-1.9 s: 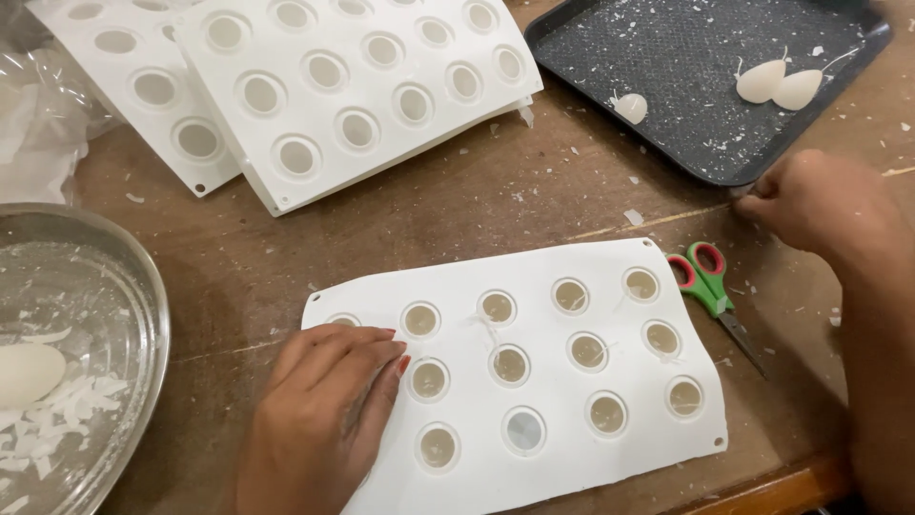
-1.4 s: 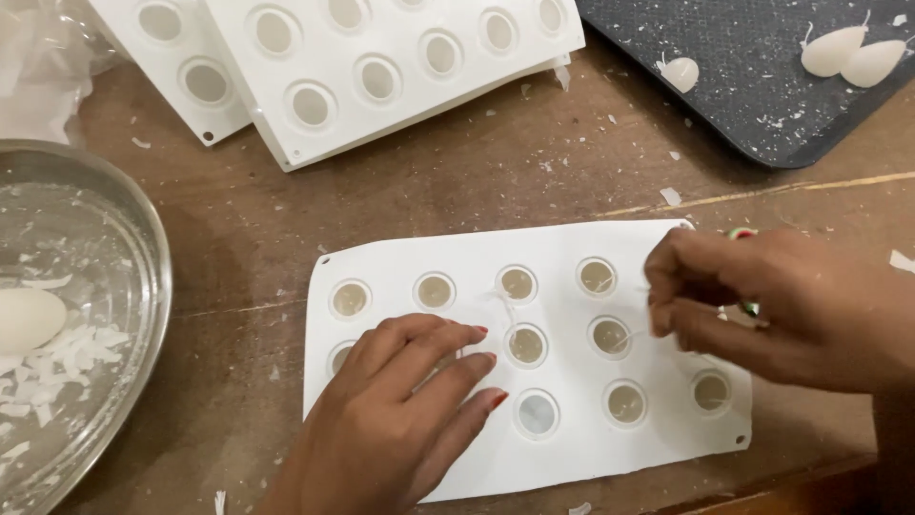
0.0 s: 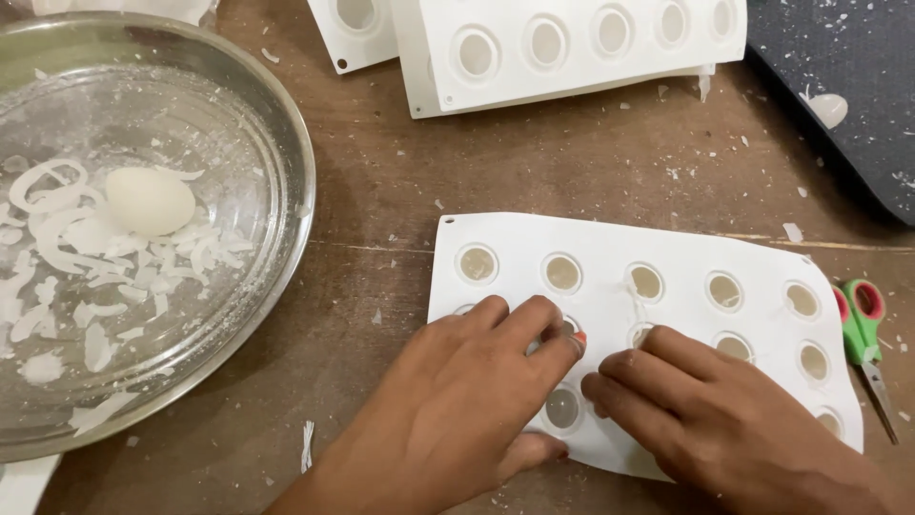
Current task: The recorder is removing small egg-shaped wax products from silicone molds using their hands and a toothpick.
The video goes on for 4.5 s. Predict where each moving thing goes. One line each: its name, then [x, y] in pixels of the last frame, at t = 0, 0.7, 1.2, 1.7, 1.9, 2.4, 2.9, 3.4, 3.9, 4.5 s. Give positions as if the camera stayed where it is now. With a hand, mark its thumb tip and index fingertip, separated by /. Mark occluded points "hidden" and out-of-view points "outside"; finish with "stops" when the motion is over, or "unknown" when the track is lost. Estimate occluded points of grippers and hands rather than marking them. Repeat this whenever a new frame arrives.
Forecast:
white silicone mold filled with wax: [643, 346] [651, 354] [654, 355] [658, 358] stops
wooden toothpick: hidden hidden hidden hidden [568, 452] [566, 453] [581, 452] [615, 427] [673, 372] [641, 364]
left hand: [551, 460]/[567, 348] [555, 456]/[577, 350] [549, 452]/[584, 351] [556, 449]/[583, 354] [555, 450]/[581, 352] [557, 456]/[583, 357] [572, 460]/[578, 402] [589, 440]/[592, 414] [570, 361]/[582, 352] [569, 322]/[587, 336]
right hand: [644, 440]/[599, 383] [623, 440]/[598, 414] [636, 469]/[597, 421] [599, 485]/[579, 439] [601, 493]/[598, 469] [586, 482]/[589, 465] [595, 479]/[604, 463] [621, 454]/[641, 448] [657, 398]/[655, 380] [643, 425]/[638, 391]

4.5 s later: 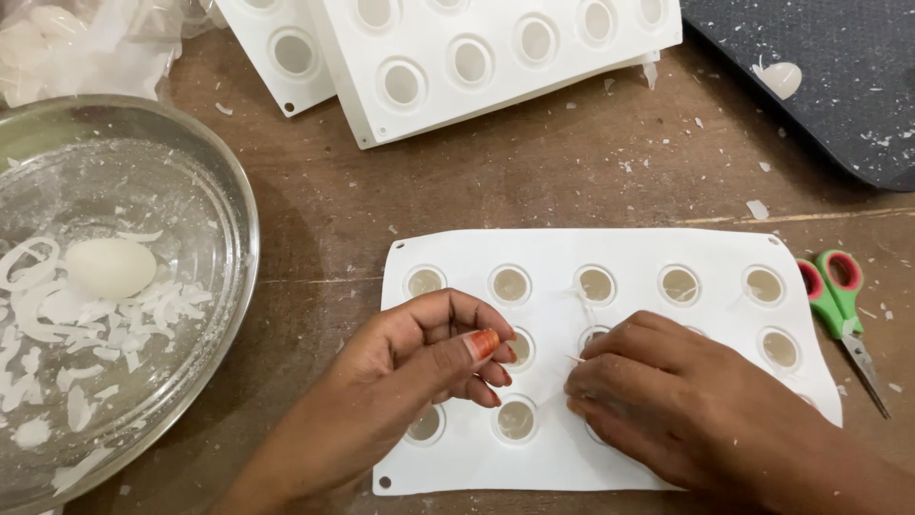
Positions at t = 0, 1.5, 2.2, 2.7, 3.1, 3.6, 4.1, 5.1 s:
white silicone mold filled with wax: [600, 353] [600, 353] [600, 353] [600, 353] [583, 334] [571, 311] [563, 313] [572, 321]
wooden toothpick: [580, 362] [726, 223] [838, 260] [911, 284] stops
small egg-shaped wax candle: [701, 419] [701, 419] [701, 419] [701, 419] hidden hidden hidden [665, 326]
left hand: [479, 333]/[509, 343] [25, 265]/[34, 284] [608, 467]/[589, 406] [664, 445]/[676, 416] [661, 425]/[668, 400] [661, 389]/[637, 341] [605, 350]/[624, 318] [594, 353]/[627, 305]
right hand: [590, 423]/[582, 389] [741, 270]/[726, 239] [845, 285]/[836, 275] [768, 414]/[750, 373] [721, 469]/[691, 396] [724, 393]/[686, 339] [720, 379]/[699, 331] [685, 352]/[711, 355]

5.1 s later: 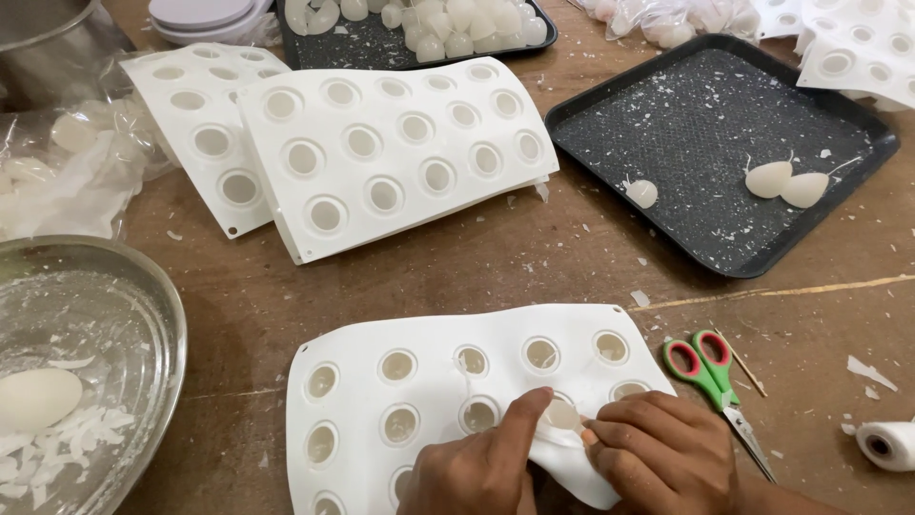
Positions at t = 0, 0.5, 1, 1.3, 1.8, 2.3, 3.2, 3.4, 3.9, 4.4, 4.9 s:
small egg-shaped wax candle: [562, 415] [559, 409] [559, 440] [565, 459] [544, 418] [531, 413] [560, 458] [628, 330] [684, 205] [700, 215] [700, 215]
left hand: [507, 446]/[531, 396] [512, 458]/[535, 379] [592, 502]/[551, 404] [577, 503]/[560, 420] [563, 442]/[558, 398] [525, 409]/[549, 400] [549, 460]/[564, 428] [537, 439]/[561, 415] [526, 428]/[529, 404] outside/[590, 446] [639, 499]/[648, 447]
right hand: [577, 439]/[598, 440] [595, 437]/[600, 427] [611, 495]/[605, 443] [630, 512]/[602, 458] outside/[596, 456] [605, 508]/[575, 474] [563, 498]/[558, 416] [629, 364]/[631, 303] [702, 225]/[693, 191] [689, 471]/[650, 415] [720, 474]/[666, 427]

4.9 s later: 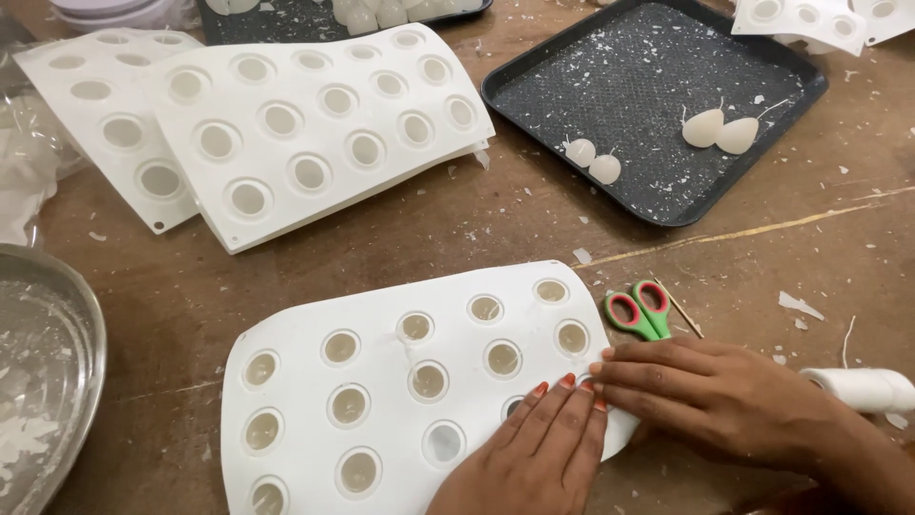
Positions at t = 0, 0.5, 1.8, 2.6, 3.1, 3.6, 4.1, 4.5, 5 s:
white silicone mold filled with wax: [427, 383] [435, 388] [442, 368] [446, 393] [448, 400] [446, 410] [437, 404] [446, 404] [446, 404]
small egg-shaped wax candle: hidden hidden hidden [605, 376] [601, 388] [613, 426] [593, 406] [589, 408] [589, 394]
left hand: [580, 452]/[588, 402] [593, 463]/[598, 376] [578, 405]/[594, 356] [557, 415]/[574, 377] [562, 428]/[578, 374] [642, 465]/[589, 422] [592, 407]/[582, 381] [582, 400]/[592, 384] [560, 380]/[579, 361]
right hand: [659, 422]/[607, 382] [635, 400]/[613, 372] [619, 397]/[621, 354] [623, 391]/[632, 393] [620, 430]/[645, 429] [652, 461]/[656, 442] [683, 472]/[636, 452] outside/[672, 471] [601, 449]/[593, 366]

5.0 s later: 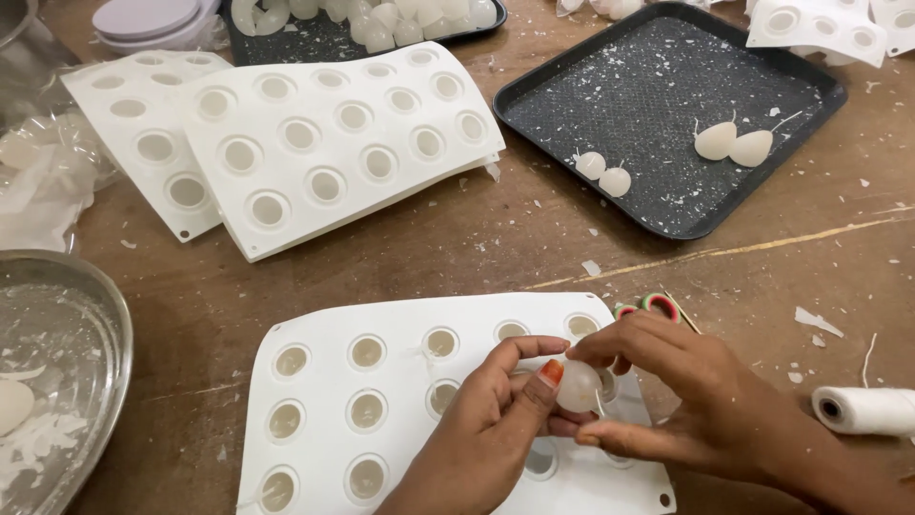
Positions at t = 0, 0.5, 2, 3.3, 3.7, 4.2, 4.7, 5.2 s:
white silicone mold filled with wax: [446, 402] [446, 402] [446, 402] [446, 402] [450, 384] [451, 392] [449, 394] [444, 395]
small egg-shaped wax candle: [578, 386] [654, 192] [633, 196] stops
left hand: [550, 373]/[572, 357] [573, 451]/[559, 414] [463, 411]/[458, 373] [462, 389]/[458, 370] [571, 316]/[535, 247] [563, 296]/[548, 304] [558, 301]/[540, 289] [564, 336]/[567, 317]
right hand: [592, 441]/[584, 361] [652, 214]/[666, 179] [584, 369]/[579, 351] [576, 303]/[594, 299] [583, 291]/[595, 277] [572, 351]/[569, 326] [576, 358]/[557, 336] [576, 359]/[564, 348]

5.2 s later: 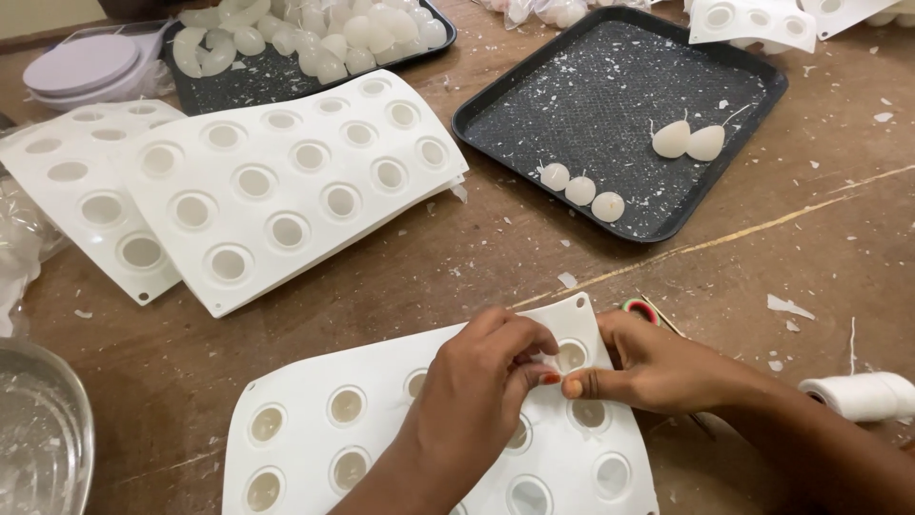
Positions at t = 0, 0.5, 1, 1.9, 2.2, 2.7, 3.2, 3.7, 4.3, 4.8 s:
right hand: [565, 389]/[553, 375] [563, 386]/[547, 369] [566, 382]/[552, 375] [561, 401]/[538, 351] [561, 400]/[537, 351] [564, 391]/[556, 366] [562, 380]/[541, 363] [563, 381]/[563, 380] [561, 385]/[560, 386] [560, 383]/[554, 382]

